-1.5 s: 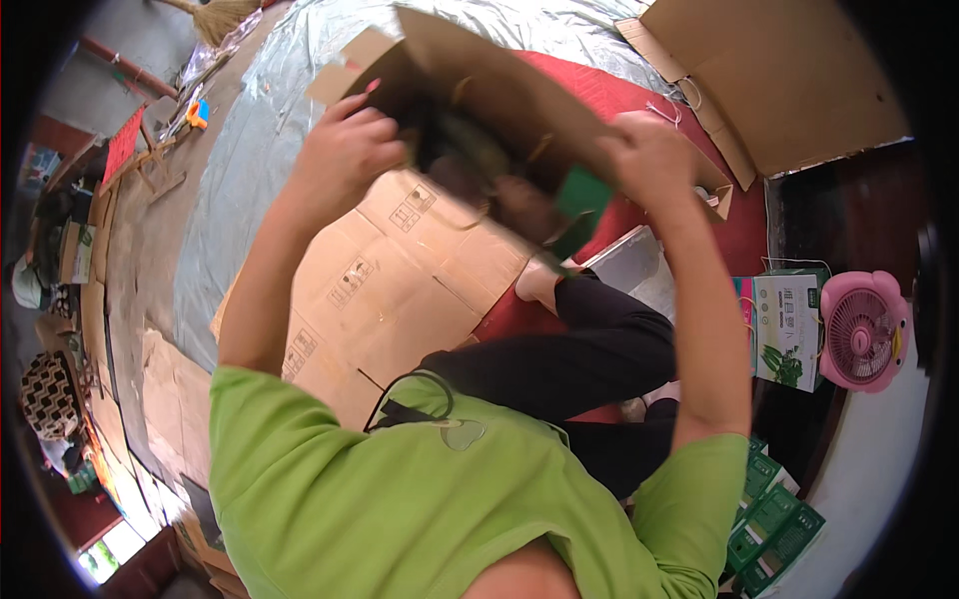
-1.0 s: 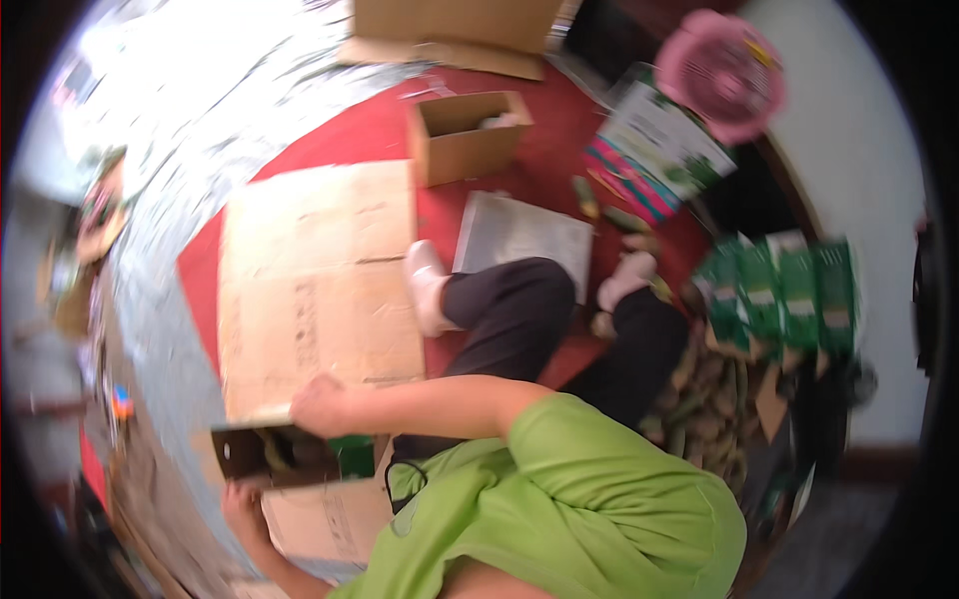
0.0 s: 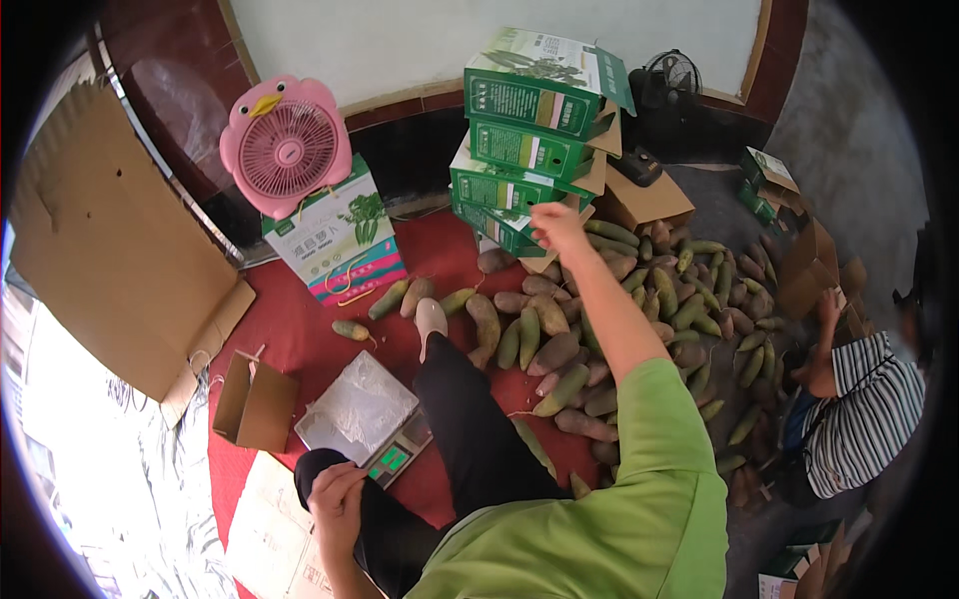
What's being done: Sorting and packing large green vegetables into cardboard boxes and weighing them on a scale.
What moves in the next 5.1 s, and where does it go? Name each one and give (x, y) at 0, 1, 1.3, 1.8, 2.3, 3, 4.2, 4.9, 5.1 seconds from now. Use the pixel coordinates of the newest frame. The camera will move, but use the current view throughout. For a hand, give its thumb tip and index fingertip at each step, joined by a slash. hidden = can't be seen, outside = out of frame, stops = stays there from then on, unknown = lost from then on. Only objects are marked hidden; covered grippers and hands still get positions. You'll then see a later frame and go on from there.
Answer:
green and white cardboard radish box: (539, 82) (540, 87) (586, 118) (632, 151) (644, 316) (603, 345) (521, 319) (308, 368) (304, 399)
left hand: (361, 483)/(361, 474) (369, 461)/(371, 454) (369, 461)/(371, 455) (371, 462)/(373, 456) (385, 456)/(390, 450) (544, 443)/(577, 406) (511, 435)/(516, 424) (294, 440)/(294, 430) (297, 458)/(299, 451)
right hand: (532, 217)/(531, 211) (620, 105)/(621, 103) (666, 156)/(668, 155) (734, 191)/(744, 183) (712, 359)/(710, 358) (578, 459)/(571, 444) (584, 314)/(608, 319) (283, 310)/(284, 304) (276, 347)/(278, 342)

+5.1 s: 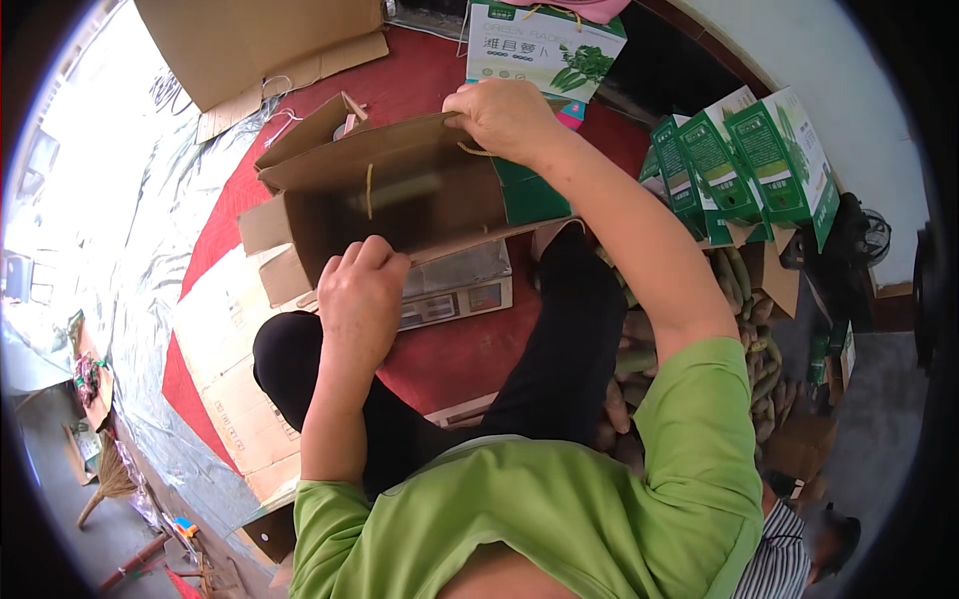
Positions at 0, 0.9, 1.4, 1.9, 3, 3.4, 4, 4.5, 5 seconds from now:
green and white cardboard radish box: (412, 195) (374, 218) (407, 205) (421, 206) (426, 204) (436, 191) (434, 201) (436, 198) (426, 188)
left hand: (391, 275)/(399, 269) (397, 281)/(399, 276) (404, 279)/(407, 275) (397, 278)/(400, 274) (403, 282)/(409, 273) (393, 337)/(386, 314) outside unknown
right hand: (453, 121)/(458, 118) (426, 152)/(416, 148) (509, 225)/(515, 202) (585, 217)/(574, 180) (552, 207)/(568, 153) (551, 207)/(565, 152) (548, 208)/(562, 153) (548, 206)/(564, 154) (545, 200)/(559, 151)

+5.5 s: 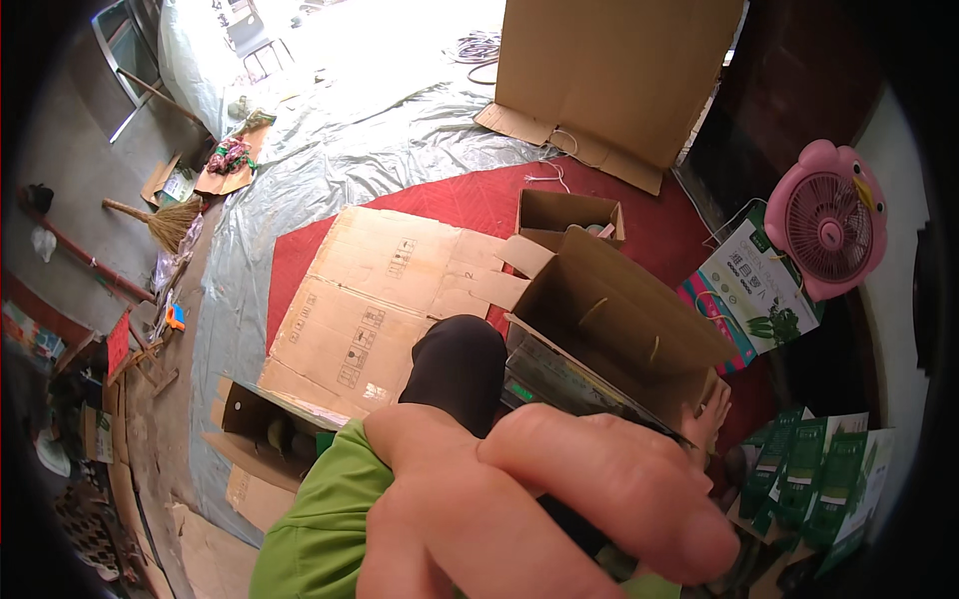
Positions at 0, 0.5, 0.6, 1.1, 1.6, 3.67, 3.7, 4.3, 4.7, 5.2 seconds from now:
green and white cardboard radish box: (611, 332) (619, 324) (619, 329) (614, 336) (622, 338) (618, 355) (615, 355) (621, 348) (635, 356) (634, 361)
plump green radish: hidden hidden hidden hidden hidden (636, 337) (627, 340) (602, 366) hidden hidden
left hand: outside (656, 447)/(684, 380) (638, 414)/(663, 363) (580, 374)/(586, 373) (576, 376)/(587, 373) (573, 379)/(588, 374) (572, 380)/(588, 375) (568, 379)/(584, 377) (567, 364)/(589, 363) (566, 354)/(583, 354)
right hand: (684, 409)/(720, 381) (689, 406)/(725, 385) (690, 405)/(727, 385) (660, 514)/(679, 513) (595, 524)/(609, 521) (641, 376)/(656, 334) (631, 378)/(643, 337) (620, 392)/(621, 365) (722, 443)/(734, 421) (550, 585)/(553, 583)

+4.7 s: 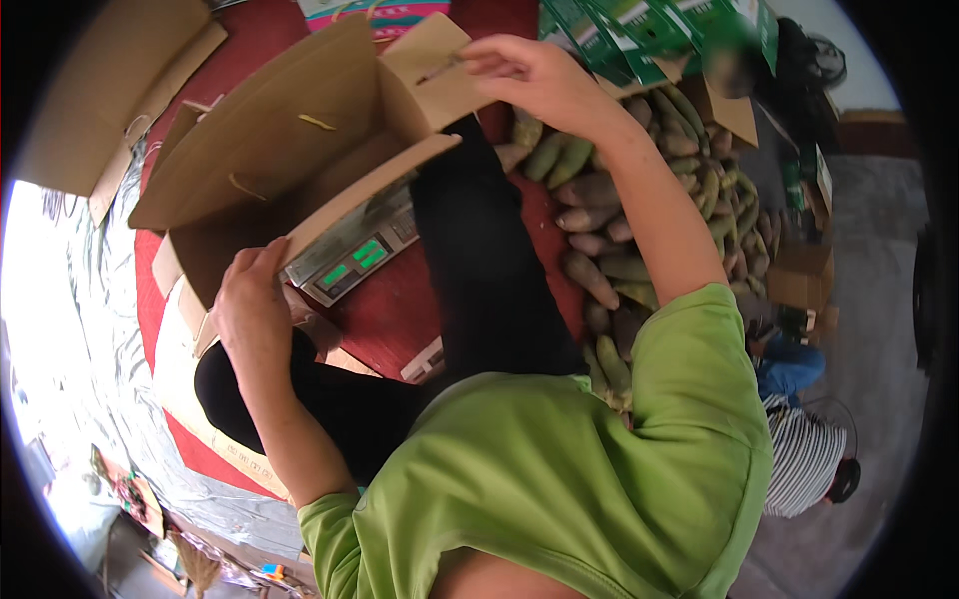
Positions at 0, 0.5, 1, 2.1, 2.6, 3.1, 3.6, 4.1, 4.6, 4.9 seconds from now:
green and white cardboard radish box: (292, 172) (309, 167) (309, 154) (273, 195) (268, 197) (292, 167) (317, 166) (311, 165) (302, 158) (294, 169)
long green radish: hidden (522, 283) (525, 278) (469, 42) (318, 202) (317, 187) stops
long brownish green radish: (626, 267) (626, 267) (626, 267) (626, 267) (626, 267) (626, 267) (626, 267) (631, 273) (629, 268) (632, 235)
left hand: (266, 275)/(278, 241) (259, 269)/(268, 243) (260, 281)/(274, 245) (288, 274)/(293, 242) (298, 277)/(299, 254) (270, 272)/(281, 239) (269, 259)/(278, 234) (252, 261)/(262, 236) (255, 281)/(268, 246) (273, 278)/(287, 239)
right hand: (484, 84)/(466, 55) (583, 305)/(582, 300) (518, 311)/(542, 288) (512, 100)/(494, 21) (355, 198)/(327, 170) (343, 95)/(326, 66) (647, 242)/(652, 231) (665, 266)/(669, 275) (657, 259)/(667, 264) (636, 232)/(653, 221)

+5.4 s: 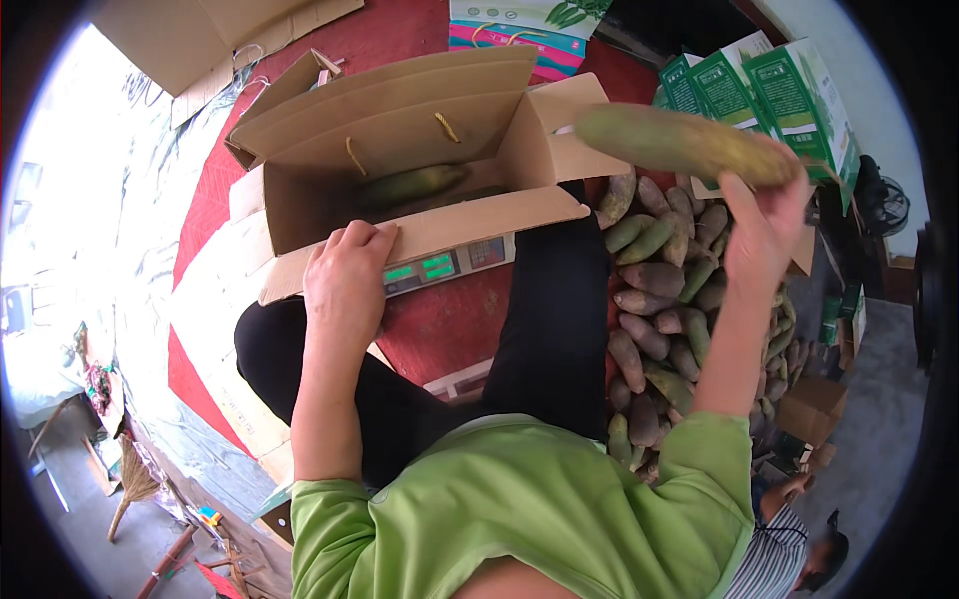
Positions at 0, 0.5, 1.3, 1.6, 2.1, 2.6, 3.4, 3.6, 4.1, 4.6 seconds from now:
green and white cardboard radish box: (402, 168) (427, 161) (435, 165) (430, 165) (402, 162) (395, 151) (416, 163) (429, 159) (422, 162) (437, 165)
long brownish green radish: (682, 145) (478, 191) hidden hidden hidden hidden hidden hidden hidden hidden
large green radish with pointed tip: (669, 393) (669, 393) (669, 393) (669, 393) (665, 391) (660, 396) (666, 332) (683, 287) (653, 97) (456, 168)
left hand: (376, 259)/(389, 227) (361, 250)/(385, 222) (349, 225)/(368, 204) (338, 221)/(357, 201) (317, 219)/(324, 199) (316, 208)/(318, 193) (331, 220)/(346, 198) (346, 235)/(363, 211) (369, 265)/(389, 230) (356, 247)/(382, 218)
right hand: (726, 173)/(767, 138) (545, 137)/(555, 106) (621, 407)/(625, 405) (642, 390)/(647, 385) (659, 391)/(666, 377) (662, 387)/(666, 379) (665, 360)/(692, 342) (686, 315)/(717, 298) (672, 166)/(712, 91) (468, 149)/(473, 102)

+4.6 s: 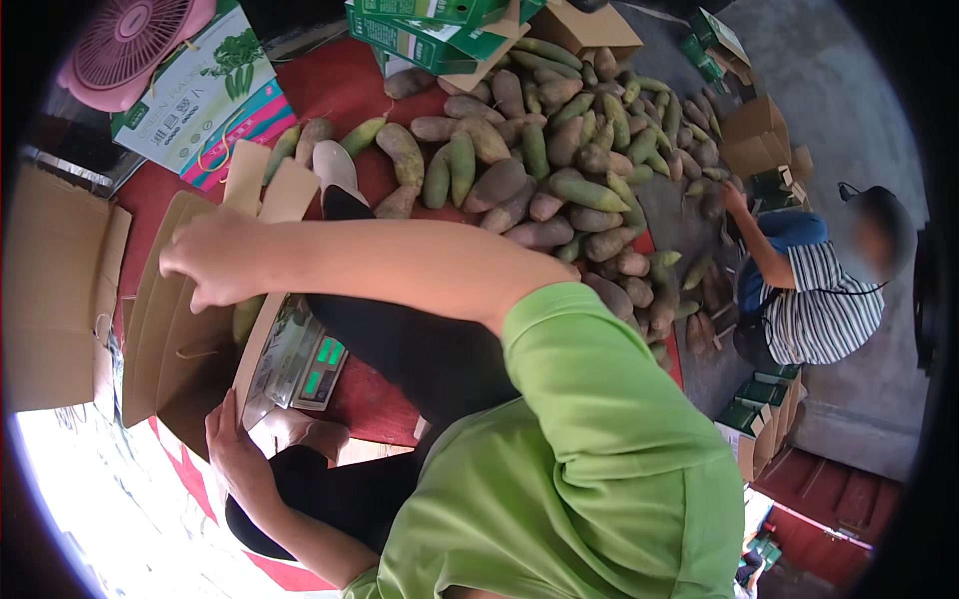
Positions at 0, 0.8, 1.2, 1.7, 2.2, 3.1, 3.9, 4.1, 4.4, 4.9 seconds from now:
dark purplish radish: (607, 295) (604, 294) (604, 296) (606, 292) (620, 284) (193, 339) hidden hidden hidden (232, 348)
left hand: (234, 424)/(228, 391) (212, 420)/(207, 396) (212, 418)/(207, 395) (236, 431)/(230, 392) (260, 433)/(239, 394) (247, 434)/(238, 406) (220, 423)/(217, 397) (214, 424)/(210, 404) (212, 421)/(207, 404) (236, 434)/(228, 396)
right hand: (211, 306)/(184, 274) (600, 318)/(605, 310) (600, 310)/(625, 287) (603, 312)/(626, 283) (620, 285)/(630, 268) (225, 347)/(199, 304) (569, 243)/(569, 235) (597, 307)/(601, 295) (592, 333)/(597, 311) (590, 331)/(598, 308)

